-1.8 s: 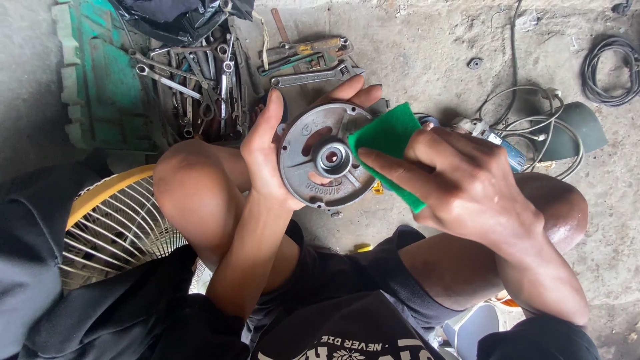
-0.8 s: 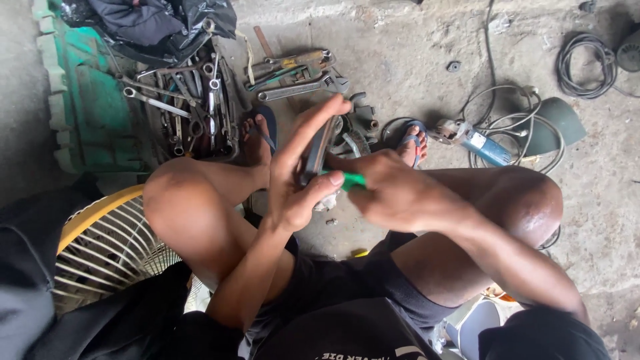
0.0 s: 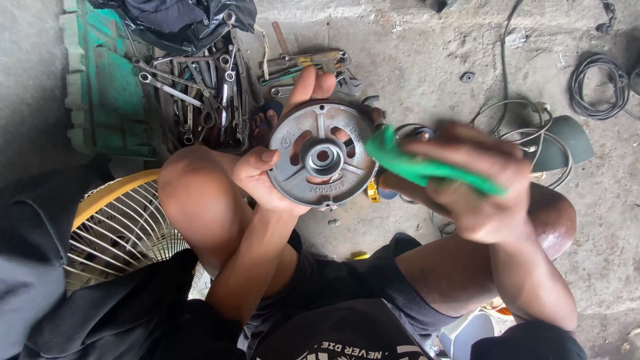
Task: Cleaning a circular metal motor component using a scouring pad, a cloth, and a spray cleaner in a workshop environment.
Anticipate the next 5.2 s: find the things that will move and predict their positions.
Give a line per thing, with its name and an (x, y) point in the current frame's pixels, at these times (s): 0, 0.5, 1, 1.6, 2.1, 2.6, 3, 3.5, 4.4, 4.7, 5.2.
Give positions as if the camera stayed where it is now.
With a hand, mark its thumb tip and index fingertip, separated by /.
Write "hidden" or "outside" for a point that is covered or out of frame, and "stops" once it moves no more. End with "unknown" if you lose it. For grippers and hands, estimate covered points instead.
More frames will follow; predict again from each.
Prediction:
round metal motor end cover: (322, 155) (322, 146) (326, 147) (329, 166) (311, 153) (318, 154) (317, 151) (327, 158) (301, 149) (313, 154) (316, 148)
green scouring pad: (430, 166) (372, 153) (353, 159) (356, 181) (373, 119) (363, 139) (356, 136) (365, 196) (403, 109) (384, 152) (351, 147)
left hand: (275, 155)/(316, 72) (328, 175)/(325, 80) (340, 187)/(350, 98) (336, 166)/(358, 109) (300, 132)/(317, 88) (310, 157)/(333, 87) (321, 144)/(331, 93) (327, 184)/(360, 109) (281, 148)/(309, 78) (282, 164)/(324, 84) (299, 164)/(319, 81)
right hand: (393, 176)/(430, 183) (377, 164)/(340, 149) (364, 182)/(346, 163) (371, 175)/(342, 171) (374, 130)/(357, 122) (360, 153)/(335, 145) (350, 158)/(328, 142) (373, 196)/(327, 181) (391, 116)/(388, 95) (393, 170)/(371, 142) (355, 167)/(325, 139)

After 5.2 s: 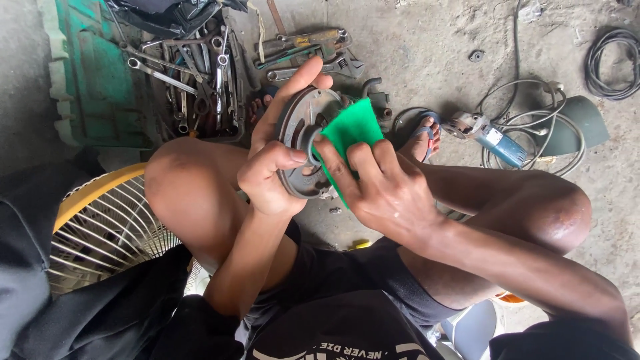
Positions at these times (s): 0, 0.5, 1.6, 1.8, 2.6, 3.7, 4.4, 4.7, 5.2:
round metal motor end cover: (311, 143) (326, 147) (329, 147) (322, 147) (312, 152) (318, 162) (312, 156) (319, 160) (322, 160)
green scouring pad: (350, 140) (363, 185) (352, 167) (361, 170) (342, 160) (352, 152) (351, 153) (341, 172) (347, 182)
left hand: (293, 161)/(313, 67) (333, 196)/(355, 96) (340, 189)/(351, 85) (334, 193)/(347, 87) (285, 183)/(311, 71) (316, 128)/(347, 81) (312, 145)/(336, 78) (322, 143)/(348, 84) (323, 145)/(351, 84)
right hand: (354, 161)/(321, 132) (379, 189)/(346, 181) (373, 191)/(340, 152) (384, 189)/(344, 165) (358, 191)/(316, 161) (366, 176)/(321, 151) (368, 169)/(335, 132) (341, 164)/(323, 150) (359, 191)/(327, 180)

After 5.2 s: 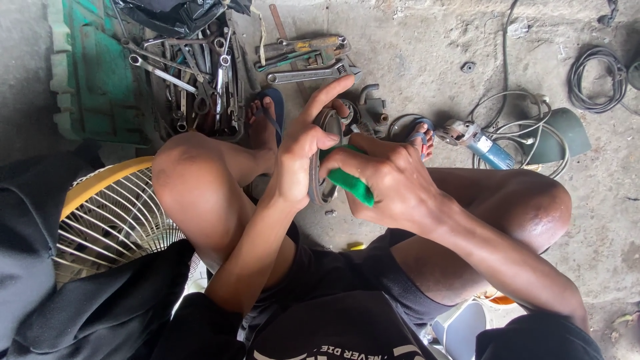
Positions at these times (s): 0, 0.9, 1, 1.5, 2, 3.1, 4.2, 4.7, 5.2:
round metal motor end cover: (326, 156) (323, 160) (321, 161) (314, 150) (322, 159) (318, 147) (300, 176) (302, 150) (308, 34)
green scouring pad: (349, 178) (344, 182) (343, 182) (387, 178) (350, 178) (324, 142) (369, 103) stops
left hand: (328, 141)/(355, 85) (327, 141)/(356, 88) (325, 137)/(353, 87) (311, 136)/(334, 68) (329, 141)/(357, 84) (285, 95)/(331, 92) (285, 66)/(271, 80) (294, 58)/(279, 70) (290, 37)/(295, 4)
right hand: (360, 187)/(330, 175) (340, 159)/(332, 160) (339, 162)/(331, 162) (364, 174)/(353, 166) (336, 176)/(325, 171) (376, 156)/(357, 114) (422, 22)/(422, 22) unknown

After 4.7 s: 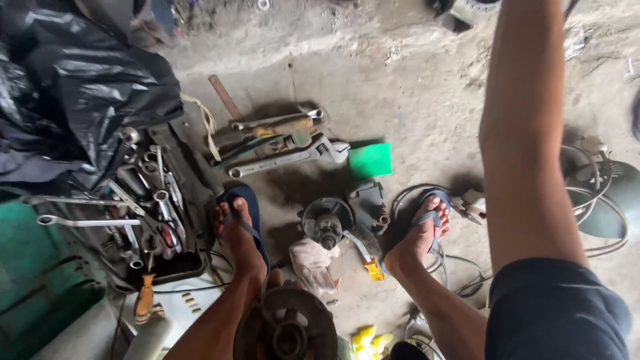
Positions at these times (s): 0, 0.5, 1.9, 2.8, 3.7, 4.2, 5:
round metal motor end cover: (287, 332) (229, 352) outside outside outside outside hidden
left hand: (239, 201)/(228, 200) outside/(193, 288) unknown

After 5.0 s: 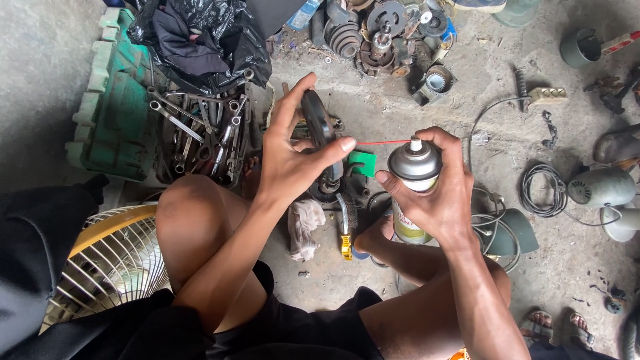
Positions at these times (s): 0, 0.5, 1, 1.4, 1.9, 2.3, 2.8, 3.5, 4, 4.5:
round metal motor end cover: (322, 136) (321, 145) (323, 150) (323, 140) (323, 133) (332, 138) (333, 138) (335, 143) (323, 165) (315, 246)
spray can with red straw: (414, 192) (412, 190) (414, 191) (419, 189) (420, 191) (421, 192) (424, 192) (426, 192) (455, 124) (459, 21)
left hand: (350, 148)/(314, 76) (306, 104)/(321, 100) (290, 102)/(336, 125) (330, 140)/(315, 85) (348, 160)/(315, 84) (371, 173)/(343, 108) (369, 169)/(339, 108) (366, 159)/(368, 150) (297, 130)/(326, 141) (270, 160)/(259, 168)
right hand: (382, 178)/(424, 138) (381, 176)/(422, 136) (381, 175)/(425, 136) (385, 171)/(431, 133) (387, 172)/(431, 135) (389, 173)/(433, 134) (391, 175)/(438, 135) (390, 172)/(438, 134) (430, 109)/(458, 88) (452, 21)/(482, 8)

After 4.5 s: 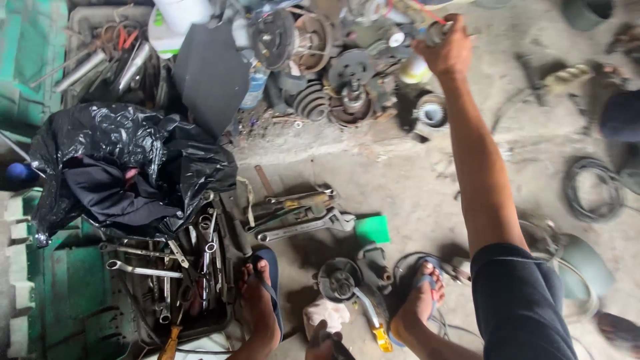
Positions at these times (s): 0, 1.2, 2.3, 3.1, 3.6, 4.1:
round metal motor end cover: (338, 349) (292, 359) outside outside outside outside
green scouring pad: (372, 230) (360, 216) hidden hidden hidden hidden
spray can with red straw: (425, 54) (404, 72) stops
left hand: (260, 264)/(254, 267) (256, 335)/(285, 313) outside outside outside outside
right hand: (416, 45)/(448, 21) (371, 225)/(376, 194) outside outside outside outside

